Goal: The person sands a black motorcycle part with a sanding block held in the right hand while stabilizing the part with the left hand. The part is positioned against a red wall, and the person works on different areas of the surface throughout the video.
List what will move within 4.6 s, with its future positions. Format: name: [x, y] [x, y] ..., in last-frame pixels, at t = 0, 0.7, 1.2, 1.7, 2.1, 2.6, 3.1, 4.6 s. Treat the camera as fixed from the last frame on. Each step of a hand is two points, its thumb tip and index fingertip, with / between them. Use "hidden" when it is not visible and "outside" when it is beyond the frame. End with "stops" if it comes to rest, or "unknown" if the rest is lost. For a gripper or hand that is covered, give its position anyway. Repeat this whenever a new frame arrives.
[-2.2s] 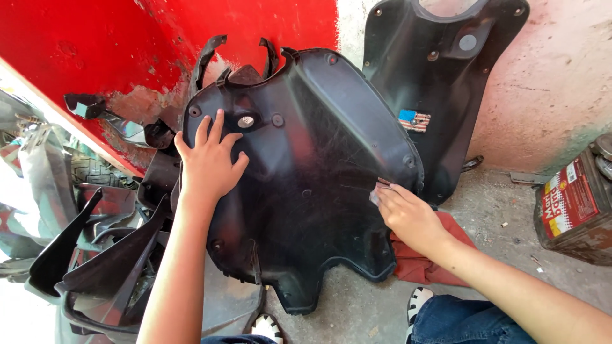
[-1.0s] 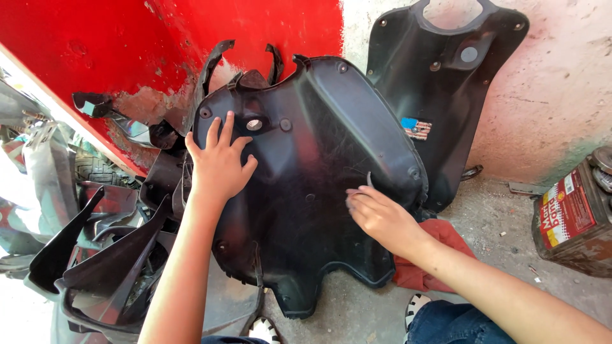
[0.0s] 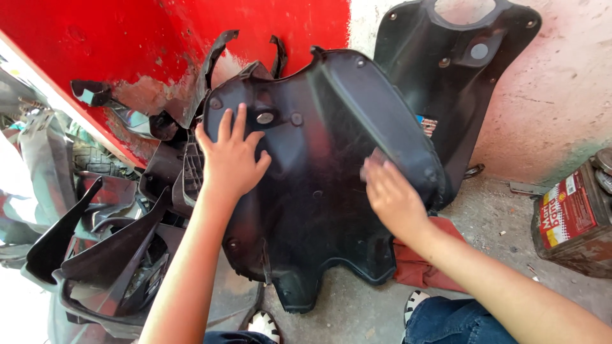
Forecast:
small piece of sandpaper: [373, 161] [384, 163] [362, 178] [349, 176] [346, 157] [360, 121] [345, 154] [370, 174]
right hand: [378, 194]/[371, 171] [386, 193]/[380, 172] [370, 208]/[362, 187] [359, 200]/[351, 181] [350, 182]/[344, 162] [356, 149]/[356, 133] [351, 181]/[344, 163] [376, 199]/[368, 181]

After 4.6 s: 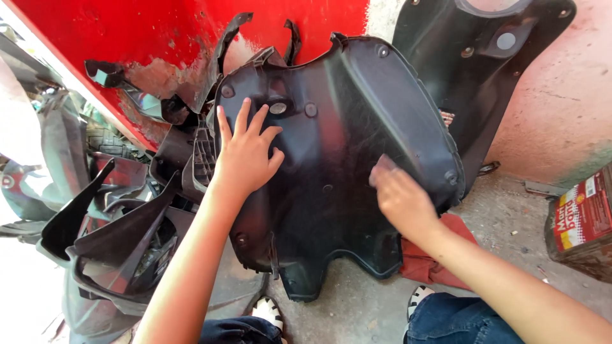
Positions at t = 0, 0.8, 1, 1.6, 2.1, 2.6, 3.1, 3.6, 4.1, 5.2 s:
small piece of sandpaper: [382, 169] [379, 178] [396, 159] [373, 152] [373, 96] [345, 116] [367, 68] [336, 81] [349, 57] [337, 103]
left hand: [276, 149]/[275, 129] [278, 154]/[277, 126] [276, 152]/[276, 126] [281, 160]/[280, 129] [282, 165]/[281, 136] [283, 167]/[282, 137] [285, 173]/[286, 141] [284, 176]/[286, 143] [285, 178]/[289, 142] [270, 165]/[240, 92]
right hand: [387, 194]/[380, 176] [387, 202]/[383, 185] [397, 186]/[389, 169] [378, 173]/[370, 162] [363, 126]/[359, 112] [345, 139]/[343, 125] [351, 98]/[350, 78] [335, 107]/[330, 95] [338, 84]/[336, 69] [339, 128]/[328, 109]

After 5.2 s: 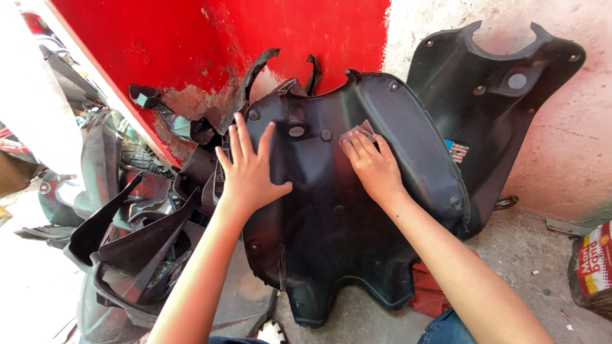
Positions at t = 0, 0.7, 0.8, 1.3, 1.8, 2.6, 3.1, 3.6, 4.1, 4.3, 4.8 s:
black plastic motorcycle leg-shield panel: [344, 188] [351, 193] [350, 194] [356, 197] [358, 197] [358, 195] [354, 196] stops
small piece of sandpaper: [356, 135] [337, 147] [340, 147] [346, 123] [337, 120] [337, 119] [333, 141] [342, 136] [318, 173] [329, 163] [310, 175]
left hand: [290, 188]/[269, 122] [302, 173]/[272, 107] [298, 167]/[274, 109] [293, 165]/[283, 115] [293, 167]/[285, 121] [292, 164]/[286, 118] [293, 163]/[286, 117] stops
right hand: [357, 158]/[346, 140] [343, 164]/[335, 148] [344, 163]/[337, 145] [347, 135]/[346, 123] [341, 137]/[340, 113] [343, 134]/[337, 116] [340, 162]/[330, 141] [344, 158]/[336, 136] [326, 194]/[313, 177] [336, 182]/[322, 162] [319, 196]/[306, 173]

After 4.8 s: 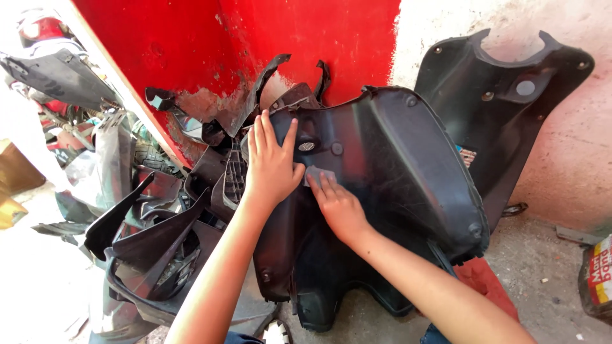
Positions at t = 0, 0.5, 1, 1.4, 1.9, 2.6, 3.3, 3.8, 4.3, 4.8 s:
small piece of sandpaper: [318, 177] [328, 162] [304, 170] [304, 171] [306, 179] [304, 187] [306, 188] [330, 171] [340, 160] [325, 177]
left hand: [300, 162]/[291, 117] [300, 162]/[291, 116] [299, 158]/[292, 117] [308, 155]/[292, 118] [314, 155]/[296, 117] [315, 154]/[290, 115] [316, 156]/[291, 119] stops
right hand: [327, 198]/[314, 175] [334, 182]/[320, 162] [312, 190]/[300, 164] [314, 187]/[301, 164] [315, 194]/[303, 174] [313, 205]/[304, 179] [311, 208]/[304, 182] [325, 196]/[317, 174] [339, 182]/[328, 160] [323, 199]/[313, 178]

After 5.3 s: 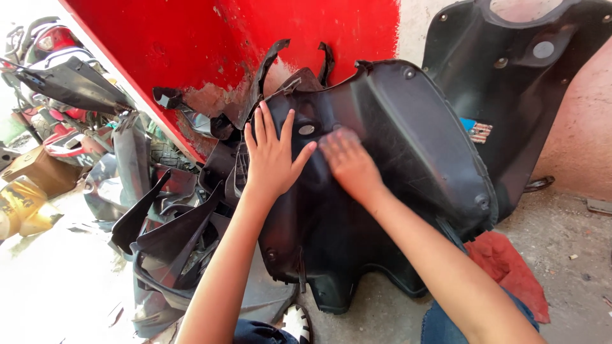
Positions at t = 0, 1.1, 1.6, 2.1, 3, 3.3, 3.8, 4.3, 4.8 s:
small piece of sandpaper: [338, 140] [338, 149] [338, 161] [325, 181] [321, 170] [337, 145] [327, 167] [334, 171] [346, 145]
right hand: [335, 162]/[325, 141] [342, 167]/[327, 147] [349, 173]/[334, 151] [334, 194]/[322, 173] [331, 182]/[321, 163] [330, 151]/[331, 144] [325, 180]/[321, 169] [330, 194]/[318, 172] [347, 167]/[333, 145]

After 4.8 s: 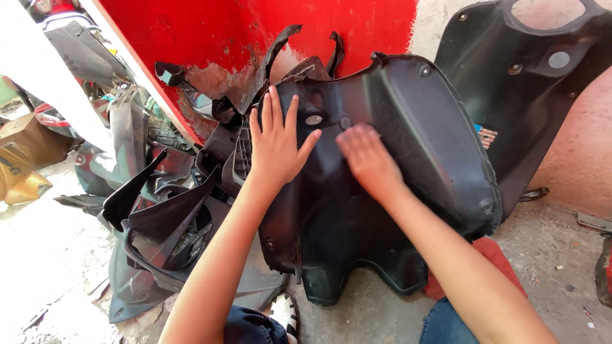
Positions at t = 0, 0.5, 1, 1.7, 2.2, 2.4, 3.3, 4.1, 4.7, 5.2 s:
small piece of sandpaper: [356, 137] [351, 136] [342, 159] [332, 168] [332, 148] [334, 144] [341, 139] [347, 144] [345, 151] [360, 138]
left hand: [318, 133]/[292, 94] [321, 134]/[295, 94] [320, 134]/[295, 95] [320, 135]/[295, 96] [325, 140]/[296, 94] [323, 139]/[295, 95] [321, 138]/[294, 96] [321, 136]/[293, 97] [319, 137]/[294, 98] [306, 149]/[296, 99]
right hand: [354, 159]/[342, 135] [353, 152]/[344, 128] [340, 172]/[335, 152] [341, 171]/[335, 159] [341, 165]/[337, 158] [337, 168]/[334, 154] [353, 153]/[352, 140] [350, 165]/[335, 142] [352, 170]/[333, 149] [362, 160]/[347, 137]

